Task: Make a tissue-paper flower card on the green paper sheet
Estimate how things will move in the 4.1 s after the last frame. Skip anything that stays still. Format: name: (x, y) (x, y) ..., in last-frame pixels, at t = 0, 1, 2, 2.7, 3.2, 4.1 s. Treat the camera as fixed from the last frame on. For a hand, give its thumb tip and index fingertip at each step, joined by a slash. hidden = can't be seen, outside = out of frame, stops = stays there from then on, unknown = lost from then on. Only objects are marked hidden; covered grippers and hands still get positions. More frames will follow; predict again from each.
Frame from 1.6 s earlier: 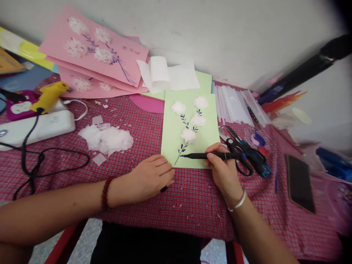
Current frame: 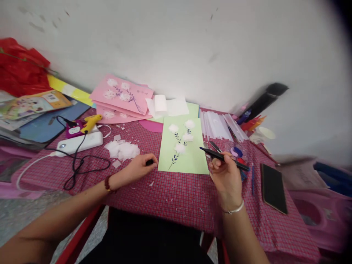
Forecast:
black marker pen with blue end: (224, 158) (185, 180) (172, 209) (197, 199) (239, 173) (231, 132)
black pen cap: (149, 162) (159, 179) (150, 204) (176, 179) (226, 154) (227, 125)
green paper sheet with tissue flowers: (182, 144) (182, 144) (182, 144) (182, 144) (182, 144) (174, 134)
left hand: (156, 164)/(157, 166) (160, 178)/(161, 180) (148, 189)/(158, 201) (150, 145)/(151, 143) (161, 142)/(160, 140) (158, 145)/(159, 145)
right hand: (225, 156)/(223, 156) (184, 178)/(180, 178) (161, 213)/(156, 222) (188, 200)/(182, 194) (235, 175)/(229, 166) (235, 135)/(229, 128)

